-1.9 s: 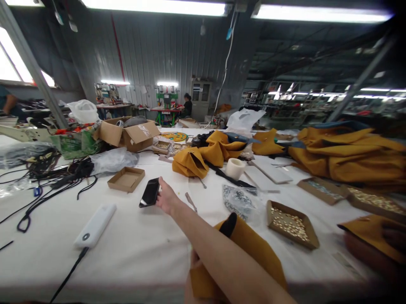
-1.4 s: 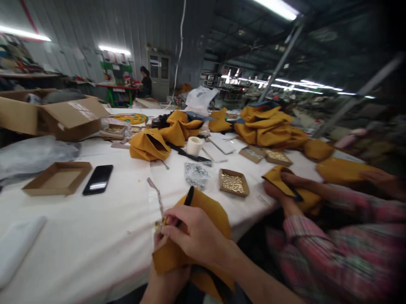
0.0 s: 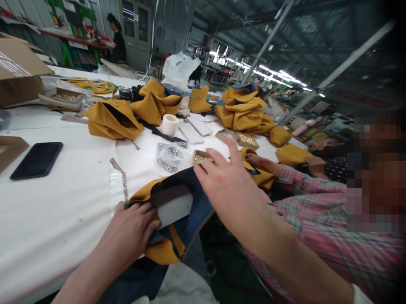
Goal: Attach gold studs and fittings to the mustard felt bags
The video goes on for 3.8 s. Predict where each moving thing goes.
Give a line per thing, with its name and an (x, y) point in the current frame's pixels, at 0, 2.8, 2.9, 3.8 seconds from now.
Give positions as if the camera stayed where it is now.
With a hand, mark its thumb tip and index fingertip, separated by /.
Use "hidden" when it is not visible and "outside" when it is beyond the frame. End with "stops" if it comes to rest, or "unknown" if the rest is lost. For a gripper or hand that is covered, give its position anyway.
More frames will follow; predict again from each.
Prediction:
mustard felt bag with blue lining: (168, 218) (163, 197) (153, 203) (173, 205)
left hand: (158, 219)/(158, 218) (163, 235)/(170, 219) (159, 242)/(168, 221) (179, 241)/(168, 215)
right hand: (199, 172)/(198, 173) (173, 214)/(169, 211) (173, 206)/(167, 193) (177, 137)/(175, 139)

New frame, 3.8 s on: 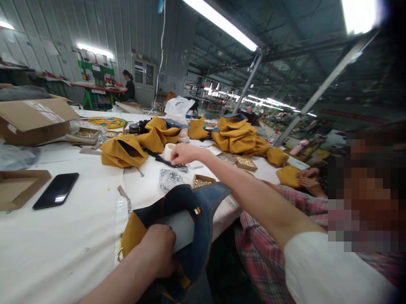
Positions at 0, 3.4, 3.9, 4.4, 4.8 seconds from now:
mustard felt bag with blue lining: (174, 232) (169, 223) (169, 233) (169, 243) (173, 246)
left hand: (181, 273)/(170, 244) (139, 234)/(140, 222) unknown

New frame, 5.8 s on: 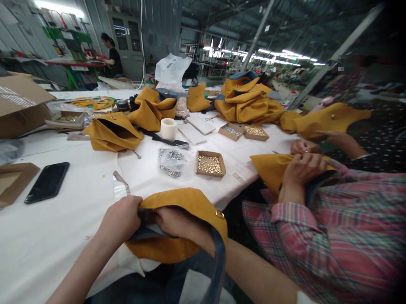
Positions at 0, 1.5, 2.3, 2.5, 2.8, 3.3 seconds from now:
mustard felt bag with blue lining: (176, 226) (169, 221) (168, 221) (169, 221) (170, 223) (170, 227)
left hand: (132, 215)/(139, 215) (134, 218)/(138, 205) (135, 218)/(139, 215) (135, 218)/(139, 214) (136, 217)/(139, 214) (134, 218)/(139, 209)

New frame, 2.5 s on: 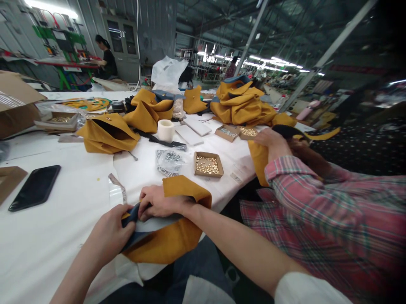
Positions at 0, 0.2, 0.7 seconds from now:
right hand: (141, 219)/(140, 217) (141, 220)/(139, 217) (142, 218)/(141, 204)

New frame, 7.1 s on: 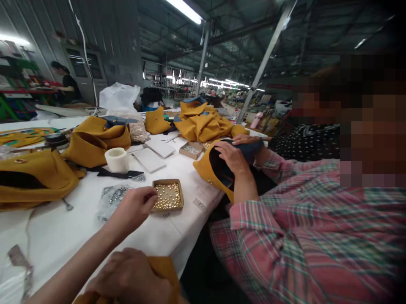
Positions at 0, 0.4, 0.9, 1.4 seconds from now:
mustard felt bag with blue lining: (155, 279) outside outside outside
small gold stud: hidden (109, 274) outside outside
left hand: (159, 196)/(158, 201) (113, 276)/(114, 262) outside outside
right hand: (107, 274)/(114, 263) outside outside outside

